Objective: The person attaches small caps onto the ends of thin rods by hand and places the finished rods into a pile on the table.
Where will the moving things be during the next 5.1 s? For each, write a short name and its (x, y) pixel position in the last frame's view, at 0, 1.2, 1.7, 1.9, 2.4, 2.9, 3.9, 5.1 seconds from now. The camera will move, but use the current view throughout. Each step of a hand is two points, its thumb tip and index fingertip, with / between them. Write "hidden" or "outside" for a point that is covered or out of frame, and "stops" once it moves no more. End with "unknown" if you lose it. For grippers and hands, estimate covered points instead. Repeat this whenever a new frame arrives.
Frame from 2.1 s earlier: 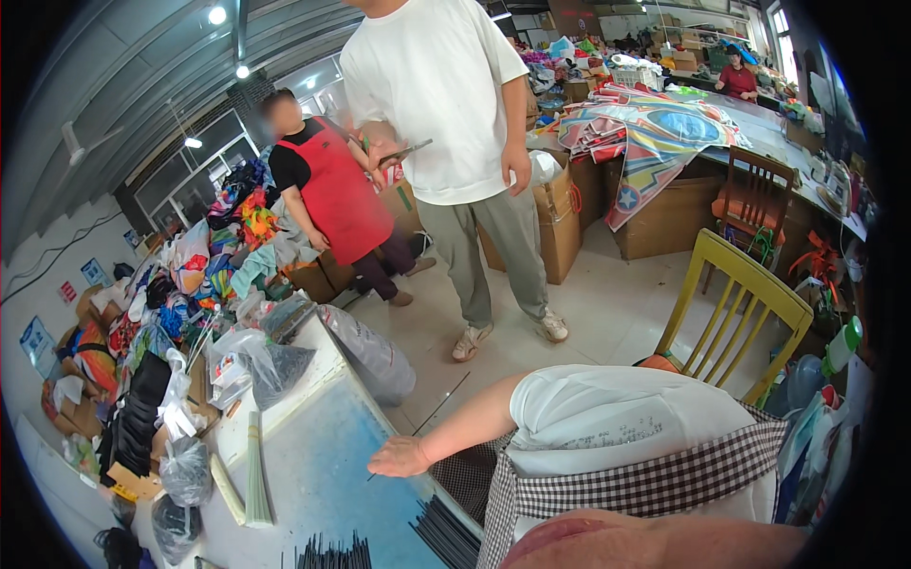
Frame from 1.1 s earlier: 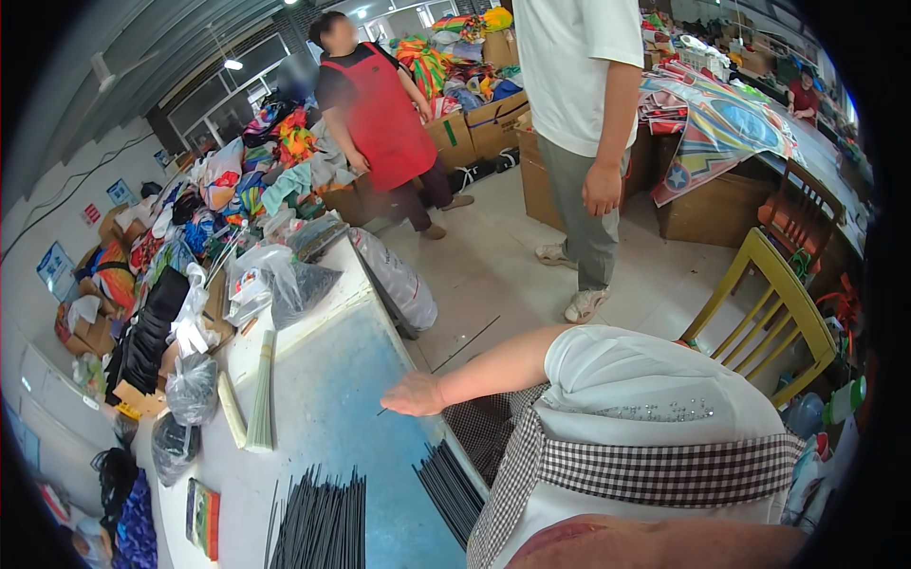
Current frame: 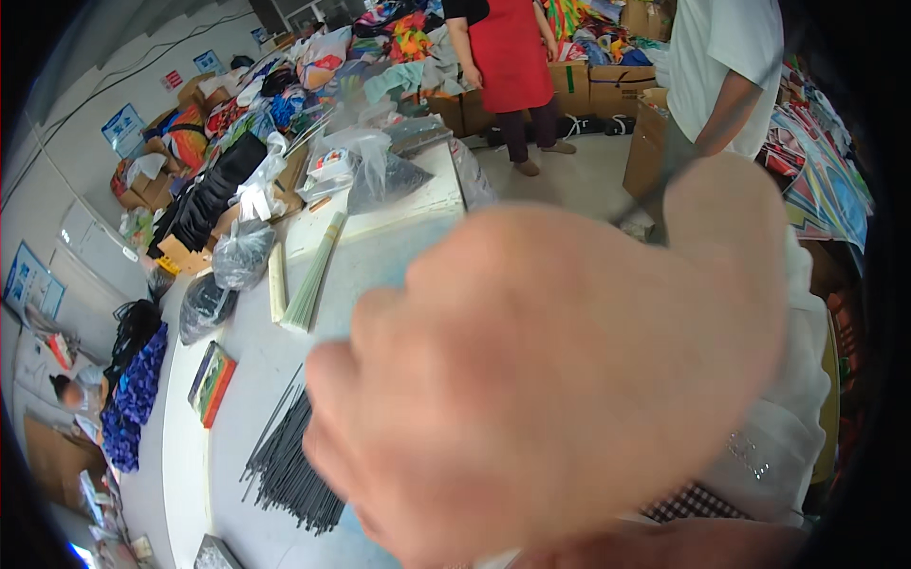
thin black rod: hidden (494, 332) (532, 310) (559, 294) (715, 188) (653, 193) (481, 334) (429, 411)
left hand: (383, 503)/(384, 504) (377, 489)/(375, 484) (377, 483)/(377, 480) (383, 488)/(384, 486) (386, 488)/(385, 485) (382, 491)/(384, 492) (386, 490)/(384, 486) (395, 518)/(402, 510)
right hand: (440, 401)/(431, 374) (437, 382)/(442, 376) (417, 351)/(381, 359) (612, 140)/outside unknown

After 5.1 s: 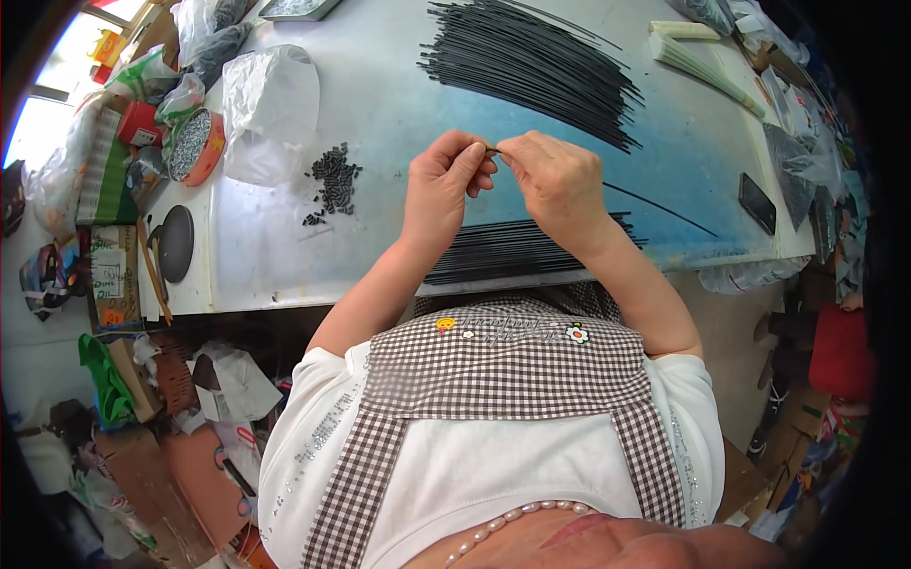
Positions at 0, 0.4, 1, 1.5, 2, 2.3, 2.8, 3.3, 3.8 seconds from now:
thin black rod: (612, 186) (602, 199) (516, 114) (554, 140) stops
thin black rod: hidden hidden hidden hidden (586, 188) (546, 171) (532, 167) (540, 175) (565, 144)
small black cap: (487, 149) (492, 166) (473, 136) (459, 116) stops
small black cap: hidden hidden hidden hidden hidden (444, 150) (440, 148) (449, 158) (457, 168)
left hand: (479, 144)/(490, 152) (485, 156)/(486, 166) (360, 169)/(351, 161) (364, 163)/(358, 162) (418, 151)/(420, 149) (430, 147)/(435, 146) (427, 142)/(437, 146) (439, 156)/(445, 164) (362, 170)/(357, 164)
right hand: (511, 156)/(509, 150) (501, 174)/(500, 164) (516, 103)/(516, 91) (471, 239)/(475, 230) (489, 177)/(473, 162) (489, 159)/(475, 143) (478, 161)/(463, 149) (474, 173)/(466, 161) (515, 161)/(510, 140)

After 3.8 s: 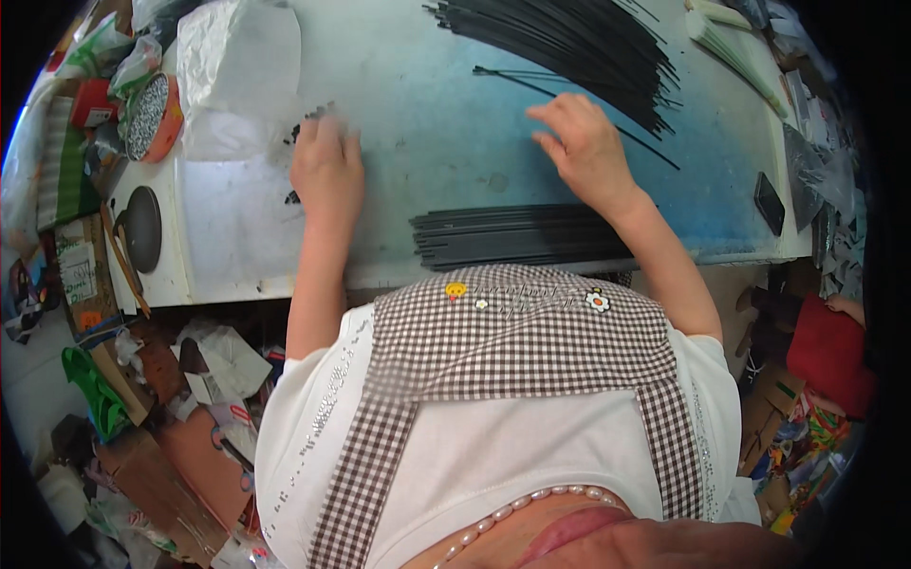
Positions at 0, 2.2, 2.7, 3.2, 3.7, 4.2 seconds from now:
left hand: (355, 131)/(348, 125) (204, 511)/(188, 488) unknown

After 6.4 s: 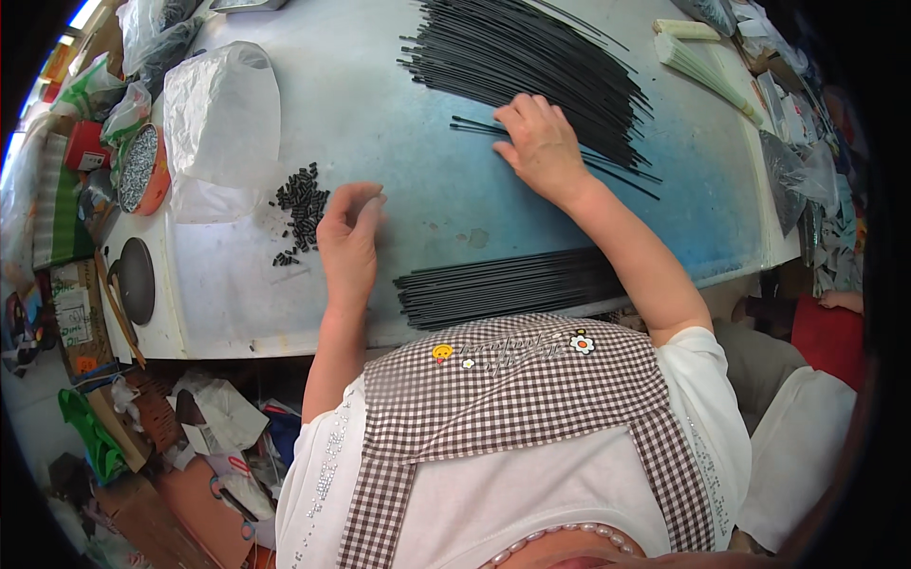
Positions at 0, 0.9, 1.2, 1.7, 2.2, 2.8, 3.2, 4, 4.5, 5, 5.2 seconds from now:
thin black rod: hidden hidden (543, 211) (539, 184) (541, 213) (501, 121) stops
thin black rod: hidden hidden hidden hidden hidden hidden (525, 221) (528, 232) (493, 133) stops
small black cap: hidden hidden (377, 194) (393, 203) (396, 166) (401, 121) stops
small black cap: hidden hidden hidden hidden hidden hidden (382, 216) (405, 239) (376, 155) stops
left hand: (378, 199)/(377, 189) (358, 187)/(367, 183) (368, 191)/(379, 192) (381, 196)/(396, 205) (411, 211)/(412, 217) (338, 225)/(332, 222) (383, 216)/(385, 207) (408, 230)/(411, 233) (334, 231)/(328, 232) (383, 227)/(385, 217) (385, 227)/(393, 221)
right hand: (503, 133)/(506, 127) (449, 264)/(449, 259) (438, 210)/(429, 202) (427, 202)/(412, 197) (434, 220)/(430, 209) (448, 264)/(447, 260) (451, 223)/(435, 212) (442, 237)/(432, 226) (445, 271)/(446, 264) (447, 227)/(422, 217) (446, 227)/(419, 217)

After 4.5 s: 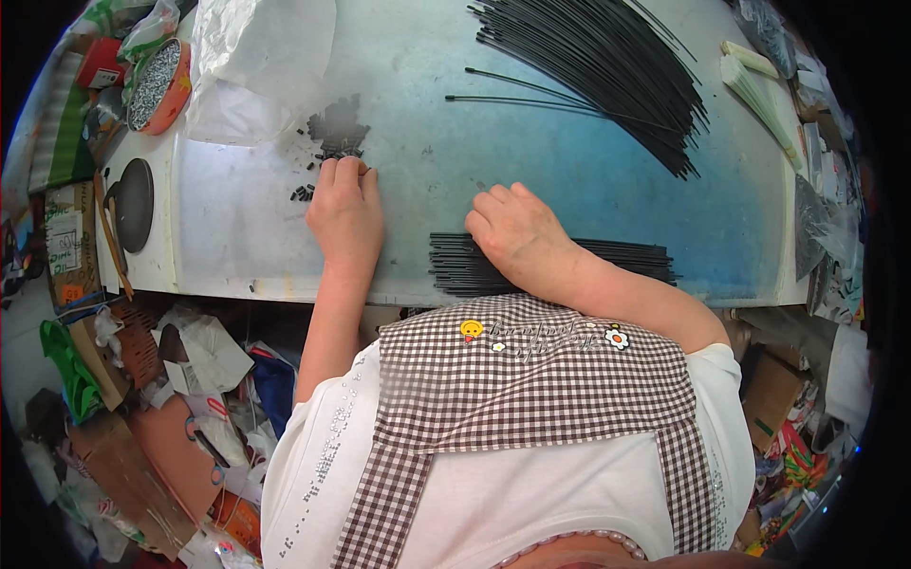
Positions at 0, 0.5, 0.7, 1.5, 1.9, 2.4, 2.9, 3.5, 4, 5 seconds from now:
thin black rod: hidden (572, 202) (568, 205) (576, 199) (579, 218) (566, 123) stops
thin black rod: hidden hidden hidden hidden hidden hidden (564, 215) (573, 208) (556, 169) (555, 147)
small black cap: hidden (436, 174) (438, 177) (442, 175) (458, 197) (453, 98) stops
small black cap: hidden hidden hidden hidden hidden hidden (421, 191) (439, 202) (441, 156) (441, 137)
left hand: (365, 172)/(358, 173) (426, 177)/(429, 166) (429, 177)/(437, 172) (427, 167)/(445, 178) (455, 190)/(455, 190) (361, 193)/(354, 188) (412, 192)/(416, 184) (430, 198)/(439, 201) (372, 179)/(365, 177) (415, 185)/(426, 180)
right hand: (480, 236)/(484, 228) (496, 189)/(473, 174) (494, 190)/(469, 173) unknown

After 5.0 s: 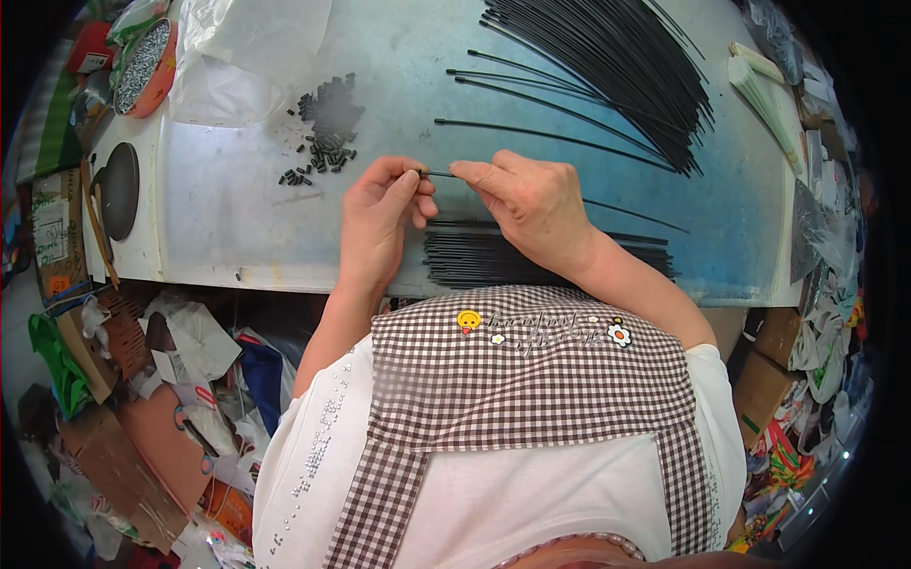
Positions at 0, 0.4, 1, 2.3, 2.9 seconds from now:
thin black rod: (564, 196) (579, 209) (574, 106) stops
thin black rod: hidden hidden hidden (571, 202) (569, 105)
left hand: (412, 172)/(423, 167) (419, 179)/(431, 180) (357, 157)/(347, 149) (419, 178)/(431, 179) (345, 169)/(342, 163)
right hand: (483, 184)/(462, 168) (487, 194)/(467, 182) (482, 226)/(481, 214) (475, 191)/(459, 180) (487, 238)/(488, 225)

